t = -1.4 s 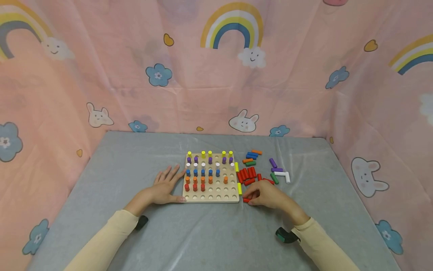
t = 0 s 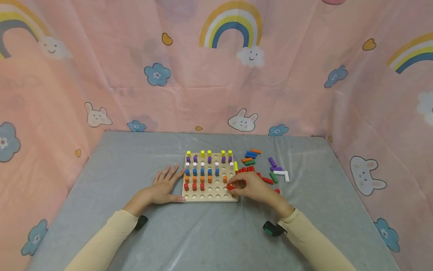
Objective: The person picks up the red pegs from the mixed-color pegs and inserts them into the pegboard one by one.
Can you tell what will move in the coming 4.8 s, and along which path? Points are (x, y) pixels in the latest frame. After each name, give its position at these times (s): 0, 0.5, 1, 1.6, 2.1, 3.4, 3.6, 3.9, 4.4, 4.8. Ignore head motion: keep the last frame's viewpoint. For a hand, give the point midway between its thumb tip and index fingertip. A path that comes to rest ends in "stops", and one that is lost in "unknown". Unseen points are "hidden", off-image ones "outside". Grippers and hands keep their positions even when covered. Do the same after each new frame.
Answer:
red peg: (231, 188) (227, 185) (223, 184) (218, 183) (216, 182) (210, 181) (210, 181) stops
right hand: (235, 188) (231, 187) (228, 185) (223, 184) (221, 183) (215, 182) stops

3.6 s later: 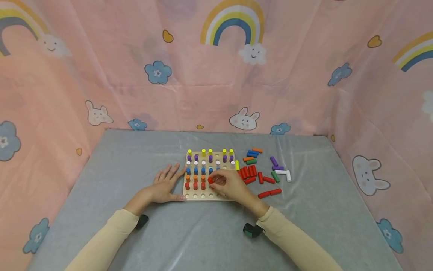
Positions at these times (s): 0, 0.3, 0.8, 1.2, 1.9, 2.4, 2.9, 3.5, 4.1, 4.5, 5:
right hand: (215, 182) (215, 182) (216, 184) (216, 185) (216, 185) (219, 181) (228, 178) (244, 180) (258, 186) (261, 188) (263, 193)

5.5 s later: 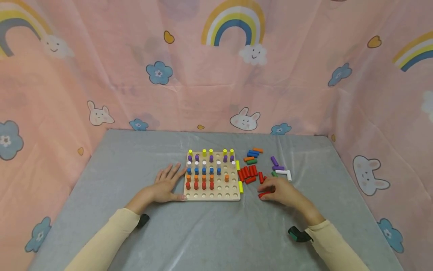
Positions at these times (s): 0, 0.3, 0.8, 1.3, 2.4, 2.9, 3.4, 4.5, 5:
red peg: (263, 194) (263, 194) (262, 193) (256, 187) (236, 183) (229, 181) (226, 181) (222, 182) (220, 182)
right hand: (264, 195) (264, 196) (263, 195) (257, 190) (239, 185) (232, 183) (230, 183) (226, 184) (224, 183)

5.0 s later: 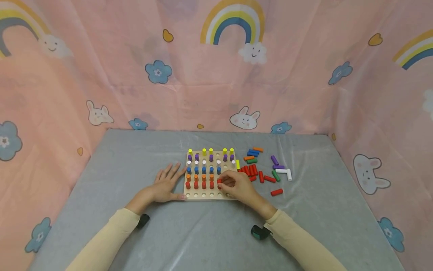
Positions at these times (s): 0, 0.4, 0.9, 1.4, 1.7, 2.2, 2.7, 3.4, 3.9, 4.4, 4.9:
right hand: (224, 183) (224, 183) (224, 185) (224, 185) (223, 183) (228, 176) (237, 172) (252, 176) (252, 179) stops

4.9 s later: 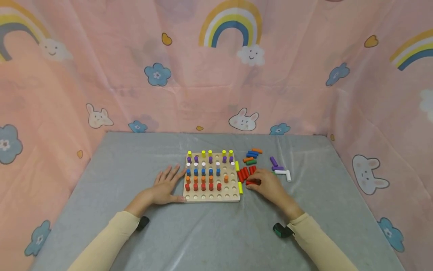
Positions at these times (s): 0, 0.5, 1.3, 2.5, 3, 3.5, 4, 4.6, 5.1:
red peg: (249, 182) (249, 182) (247, 179) (237, 182) (234, 183) (231, 183) (228, 181) stops
right hand: (252, 184) (251, 183) (251, 181) (240, 184) (237, 185) (234, 185) stops

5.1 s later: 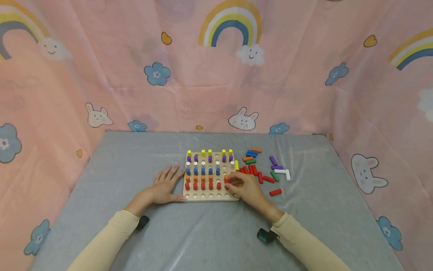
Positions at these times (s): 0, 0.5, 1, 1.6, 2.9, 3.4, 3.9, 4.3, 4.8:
right hand: (232, 183) (231, 184) (231, 185) (232, 184) (254, 173) (264, 172) (269, 174) (270, 176) (270, 178)

